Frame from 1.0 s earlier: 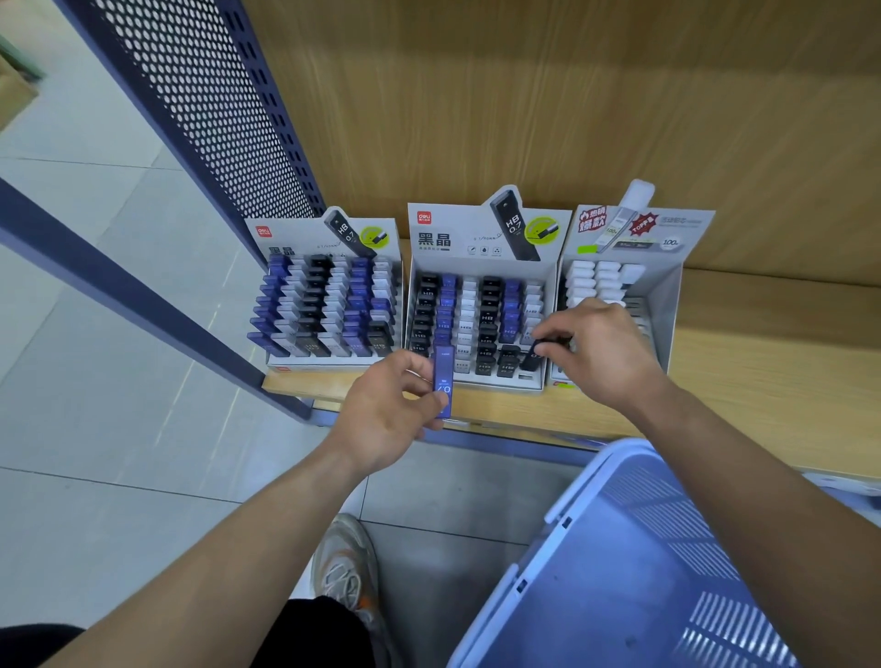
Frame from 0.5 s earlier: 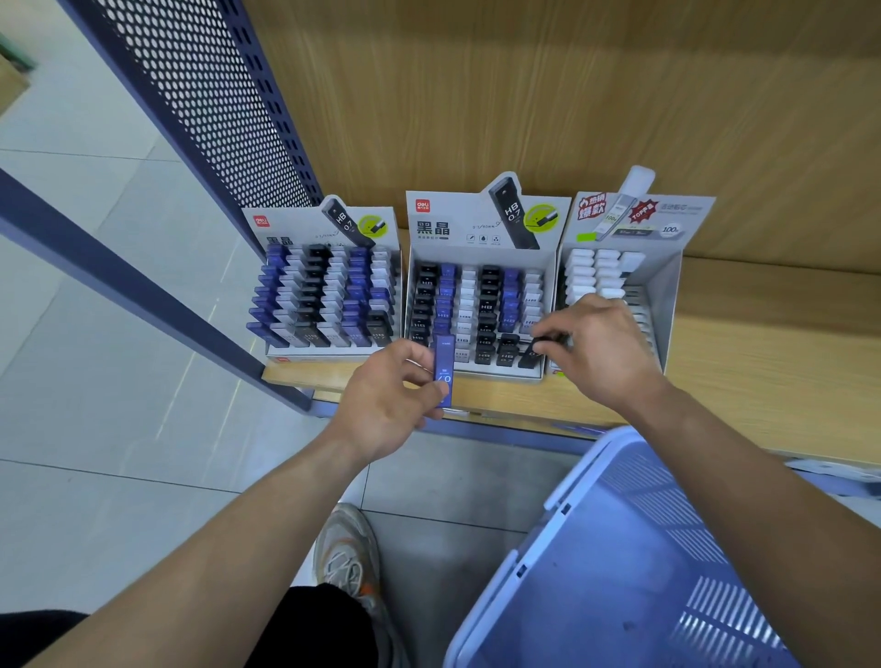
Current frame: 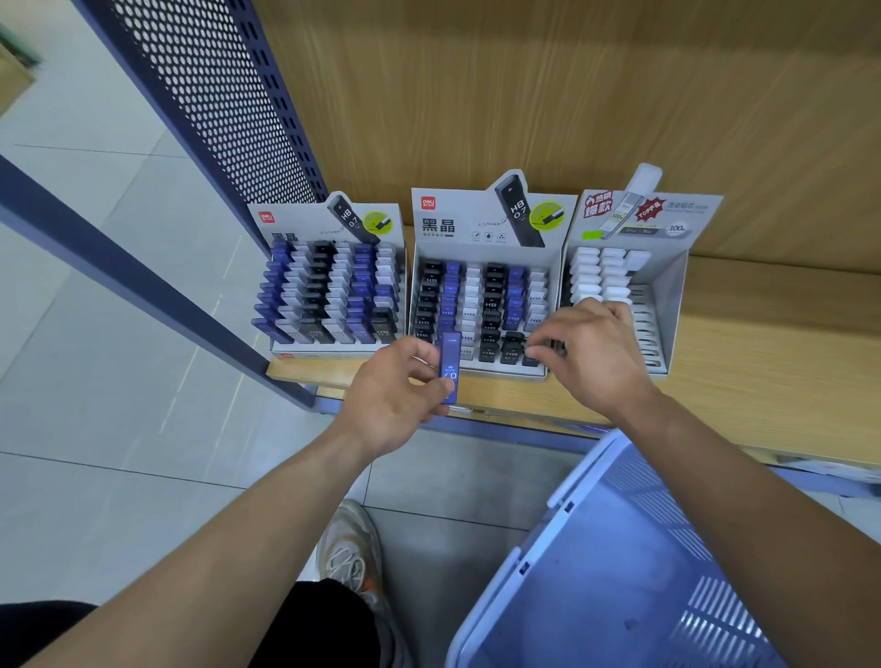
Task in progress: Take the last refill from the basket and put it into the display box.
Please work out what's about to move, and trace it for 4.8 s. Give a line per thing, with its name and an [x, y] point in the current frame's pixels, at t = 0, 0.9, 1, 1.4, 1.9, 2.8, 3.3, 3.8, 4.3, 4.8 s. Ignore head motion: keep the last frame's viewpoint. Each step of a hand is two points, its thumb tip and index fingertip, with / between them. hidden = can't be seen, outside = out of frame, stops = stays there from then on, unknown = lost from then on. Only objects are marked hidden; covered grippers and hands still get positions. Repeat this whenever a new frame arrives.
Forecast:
blue pencil lead refill case: [450, 366] [528, 307] [523, 312] [517, 321] stops
left hand: [446, 379]/[439, 369] [494, 404]/[487, 329] [491, 409]/[486, 329] [488, 404]/[484, 325] [484, 405]/[483, 327] [479, 376]/[478, 318] [489, 340]/[489, 290] [495, 331]/[498, 312] [488, 328]/[489, 325] [484, 332]/[483, 319]
right hand: [528, 347]/[530, 345] [540, 291]/[534, 280] [532, 297]/[527, 286] [525, 311]/[522, 301] [523, 312]/[521, 305] [527, 310]/[525, 310] [524, 314]/[523, 314] [528, 317]/[528, 317] [520, 313]/[520, 315] [513, 314]/[512, 312]

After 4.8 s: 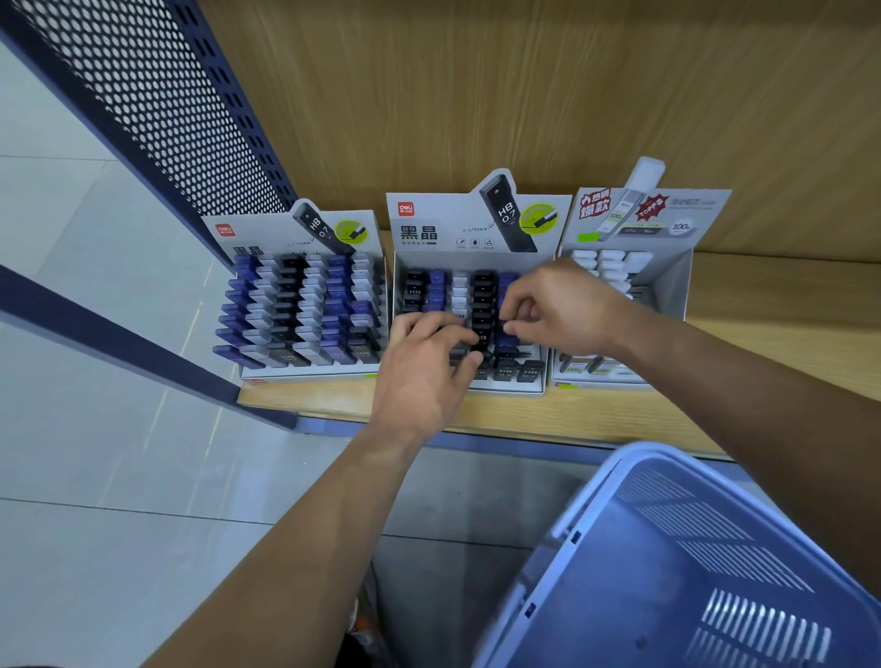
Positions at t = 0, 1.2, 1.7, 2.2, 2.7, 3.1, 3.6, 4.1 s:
blue pencil lead refill case: [507, 337] [507, 339] [536, 326] [516, 338] [511, 341] [511, 339] [506, 340] [507, 349]
left hand: [474, 348]/[472, 333] [475, 353]/[487, 344] [480, 371]/[500, 351] [470, 367]/[500, 352] [468, 372]/[501, 353] [465, 373]/[499, 355] [472, 369]/[495, 346] [476, 370]/[478, 329]
right hand: [505, 327]/[503, 325] [514, 332]/[514, 331] [556, 321]/[553, 313] [534, 337]/[532, 330] [516, 325]/[517, 327] [516, 324]/[516, 323] [505, 336]/[502, 335] [523, 356]/[511, 345]

